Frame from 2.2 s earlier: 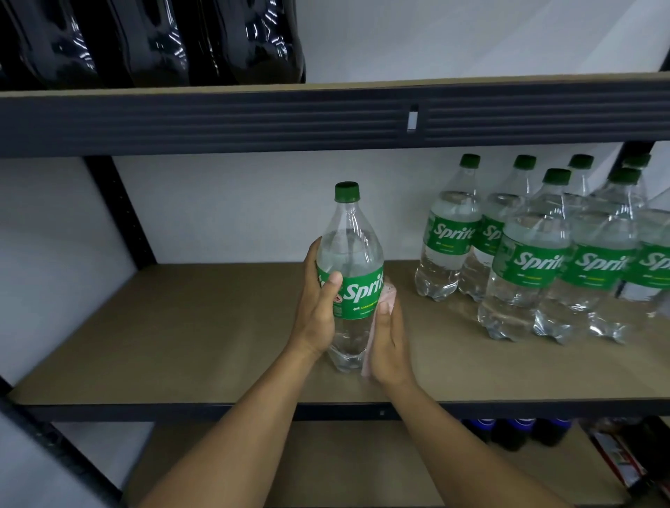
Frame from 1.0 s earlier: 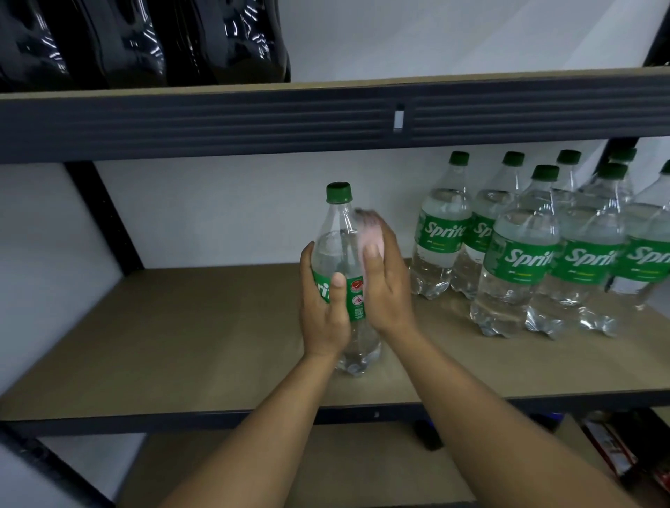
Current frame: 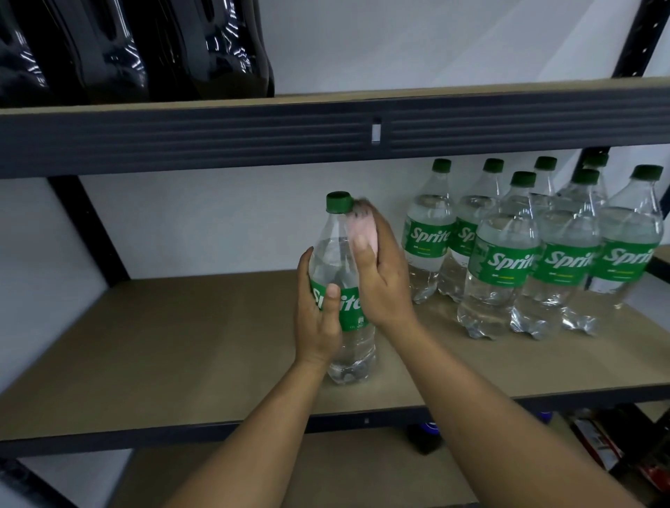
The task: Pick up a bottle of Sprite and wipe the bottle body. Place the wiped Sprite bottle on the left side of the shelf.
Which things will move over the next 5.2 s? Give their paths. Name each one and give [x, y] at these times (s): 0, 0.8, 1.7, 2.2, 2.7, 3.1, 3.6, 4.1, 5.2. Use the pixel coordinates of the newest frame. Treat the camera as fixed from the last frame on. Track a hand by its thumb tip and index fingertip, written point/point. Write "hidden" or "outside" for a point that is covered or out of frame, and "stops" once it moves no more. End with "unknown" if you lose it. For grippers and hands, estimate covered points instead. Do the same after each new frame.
Sprite bottle: [343, 295] [344, 295] [422, 295] [426, 294] [426, 293] [405, 292] [357, 293] [357, 293] [249, 300]
pink cloth: [362, 228] [378, 265] [475, 210] [482, 206] [473, 200] [450, 206] [391, 288] [397, 301] [417, 327]
left hand: [335, 274]/[313, 250] [346, 274]/[322, 246] [443, 282]/[427, 243] [449, 285]/[428, 246] [451, 286]/[422, 241] [417, 273]/[397, 237] [361, 271]/[344, 245] [362, 273]/[341, 247] [234, 332]/[217, 296]
right hand: [361, 239]/[364, 209] [371, 273]/[377, 245] [473, 198]/[472, 191] [478, 197]/[476, 192] [473, 191]/[465, 189] [448, 194]/[451, 179] [392, 286]/[391, 266] [396, 299]/[410, 285] [248, 322]/[256, 295]

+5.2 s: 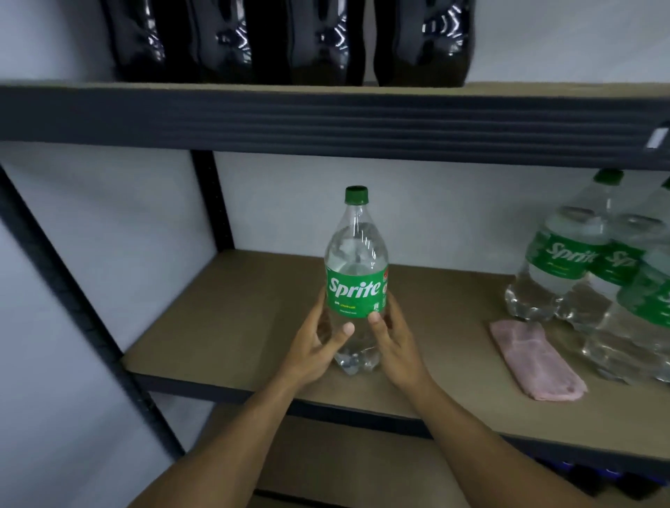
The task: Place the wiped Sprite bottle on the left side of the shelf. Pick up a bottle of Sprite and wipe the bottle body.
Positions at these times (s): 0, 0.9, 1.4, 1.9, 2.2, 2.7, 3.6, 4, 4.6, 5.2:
Sprite bottle: [356, 288] [180, 229] [187, 221] [191, 220] [190, 216] [260, 235] stops
Sprite bottle: [562, 252] [562, 252] [562, 252] [562, 252] [562, 252] [562, 252] [557, 253] [523, 247] [484, 276] [505, 301]
pink cloth: [537, 359] [537, 359] [537, 359] [537, 359] [537, 359] [537, 359] [537, 359] [537, 359] [537, 359] [508, 337]
left hand: [353, 319]/[333, 280] [222, 281]/[208, 248] [227, 276]/[211, 245] [229, 277]/[210, 244] [227, 275]/[209, 244] [236, 296]/[234, 291] [555, 258]/[532, 208] [518, 252]/[498, 203] [478, 285]/[453, 227] [508, 306]/[468, 247]
right hand: [363, 311]/[368, 285] [233, 288]/[255, 260] [238, 281]/[256, 257] [239, 277]/[254, 255] [238, 278]/[245, 257] [290, 294]/[288, 291] [580, 258]/[583, 249] [534, 264]/[545, 247] [497, 289]/[513, 256] [508, 348]/[511, 345]

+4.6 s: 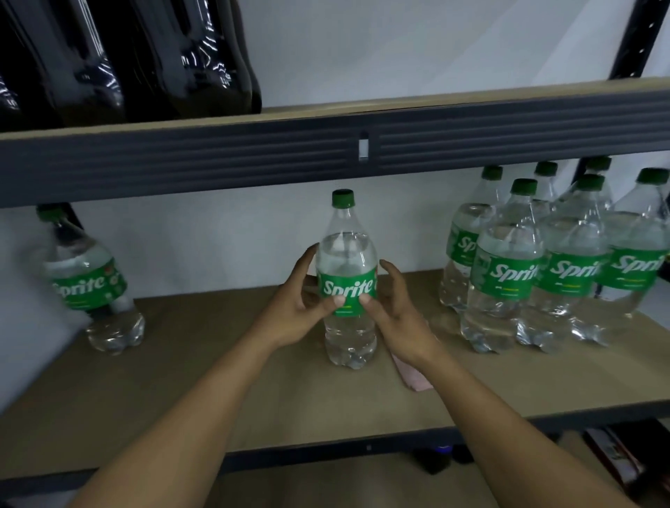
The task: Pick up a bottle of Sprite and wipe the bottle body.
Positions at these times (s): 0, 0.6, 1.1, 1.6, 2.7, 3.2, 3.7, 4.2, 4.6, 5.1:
Sprite bottle: [348, 287] [358, 307] [362, 309] [361, 312] [381, 307] [385, 305] stops
pink cloth: [412, 372] [412, 334] [398, 328] [398, 300] [417, 254] [421, 247] [428, 298] [419, 340] [423, 220] [425, 298]
left hand: [346, 297]/[320, 243] [364, 313]/[329, 261] [370, 307]/[333, 257] [377, 303]/[344, 261] [391, 291]/[371, 254] [401, 287]/[369, 252] [404, 292]/[374, 256] [385, 284]/[368, 258] [397, 286]/[359, 252] [396, 291]/[359, 252]
right hand: [362, 297]/[377, 261] [405, 347]/[410, 343] [403, 311]/[390, 324] [394, 302]/[393, 271] [432, 257]/[415, 230] [421, 244]/[423, 225] [434, 279]/[424, 256] [424, 319]/[423, 293] [429, 227]/[435, 198] [440, 277]/[433, 249]

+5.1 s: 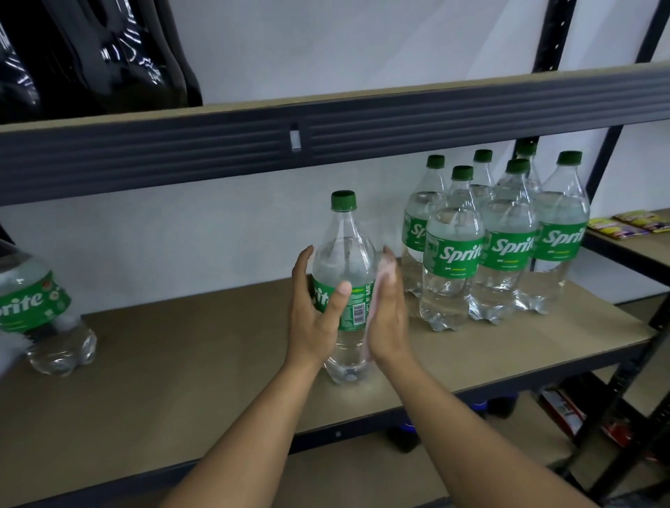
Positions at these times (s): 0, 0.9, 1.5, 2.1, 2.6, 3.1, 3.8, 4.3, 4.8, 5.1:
pink cloth: [381, 283] [378, 235] [378, 329] [373, 250] [372, 233] [375, 330] [374, 327] [364, 215] [364, 216] [378, 273]
right hand: [389, 260]/[383, 235] [376, 229]/[372, 209] [380, 300]/[367, 283] [378, 246]/[367, 227] [376, 224]/[366, 208] [378, 296]/[362, 280] [377, 303]/[371, 280] [370, 218]/[365, 193] [358, 210]/[367, 186] [372, 276]/[371, 252]

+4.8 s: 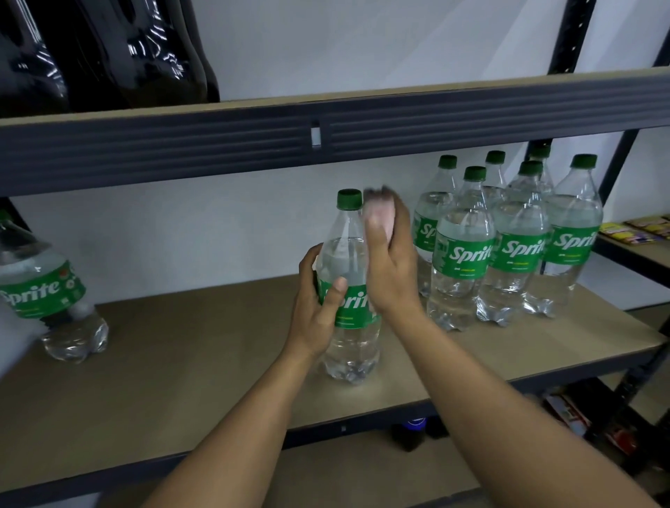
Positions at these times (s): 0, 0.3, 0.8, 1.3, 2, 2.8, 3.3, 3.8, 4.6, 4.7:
Sprite bottle: [350, 295] [354, 294] [404, 291] [417, 293] [414, 290] [359, 291] [358, 292] [302, 301] [28, 344] [6, 345]
pink cloth: [378, 215] [387, 273] [436, 201] [452, 203] [447, 188] [387, 321] [429, 349] [406, 335] stops
left hand: [349, 269]/[328, 243] [356, 268]/[336, 243] [408, 275]/[388, 240] [422, 281]/[405, 242] [425, 277]/[396, 238] [362, 271]/[341, 245] [363, 307]/[331, 274] [308, 329]/[286, 294] [78, 366]/[83, 333] [61, 369]/[59, 336]
right hand: [372, 208]/[380, 185] [383, 274]/[381, 251] [428, 180]/[430, 170] [442, 187]/[443, 180] [436, 184]/[448, 164] [394, 302]/[377, 290] [393, 311]/[381, 309] [323, 328]/[335, 294] [104, 364]/[129, 336] [84, 369]/[108, 337]

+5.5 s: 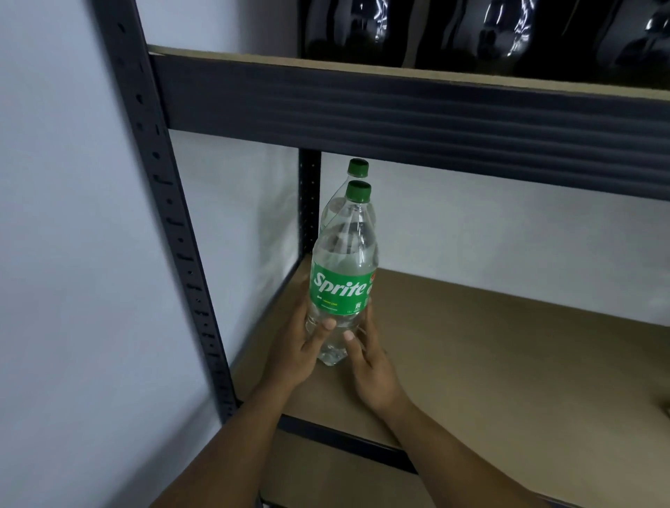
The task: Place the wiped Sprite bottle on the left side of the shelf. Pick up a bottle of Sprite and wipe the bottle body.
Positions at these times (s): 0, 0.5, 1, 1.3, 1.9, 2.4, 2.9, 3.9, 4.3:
left hand: [333, 310]/[316, 274] [333, 310]/[311, 274] [332, 312]/[315, 276] [335, 328]/[303, 304] [618, 348]/[600, 332] outside outside outside outside
right hand: [347, 332]/[366, 296] [345, 339]/[356, 308] [339, 337]/[350, 307] [353, 342]/[353, 322] [639, 349]/[628, 347] outside outside outside outside

